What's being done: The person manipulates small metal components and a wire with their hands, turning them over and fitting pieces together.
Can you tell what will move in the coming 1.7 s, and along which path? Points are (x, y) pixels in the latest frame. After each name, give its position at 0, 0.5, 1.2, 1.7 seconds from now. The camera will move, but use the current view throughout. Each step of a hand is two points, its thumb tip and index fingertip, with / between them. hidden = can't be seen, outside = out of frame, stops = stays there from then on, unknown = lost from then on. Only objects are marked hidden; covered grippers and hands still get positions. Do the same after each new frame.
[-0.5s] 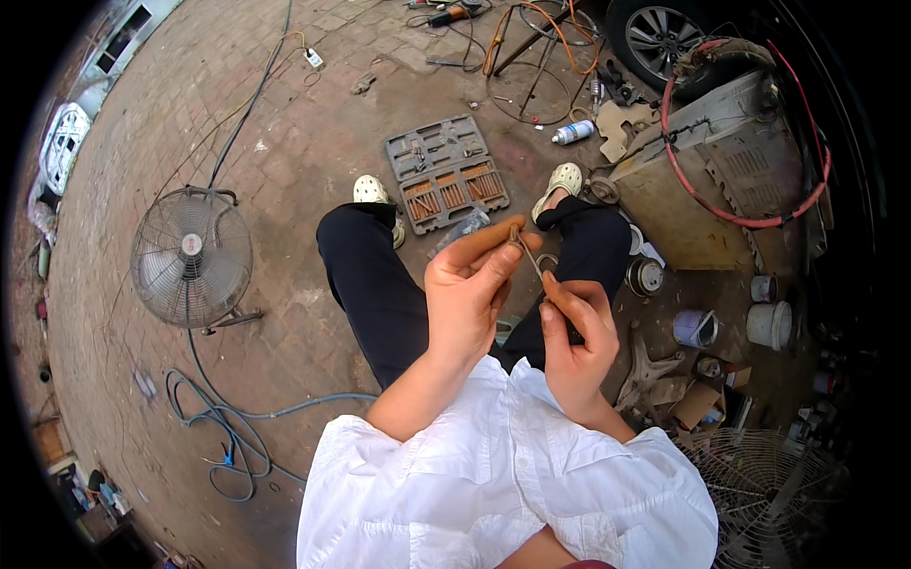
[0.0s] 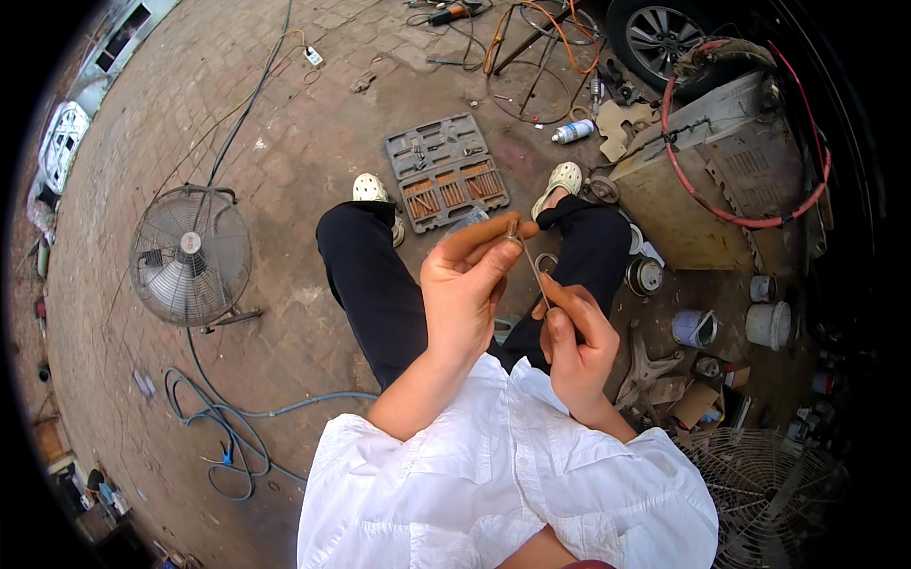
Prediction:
left hand: (512, 246)/(509, 218) (511, 241)/(513, 217) (500, 233)/(509, 215) (497, 229)/(506, 211)
right hand: (552, 312)/(543, 284) (556, 307)/(543, 279) (558, 297)/(533, 275) (556, 292)/(528, 271)

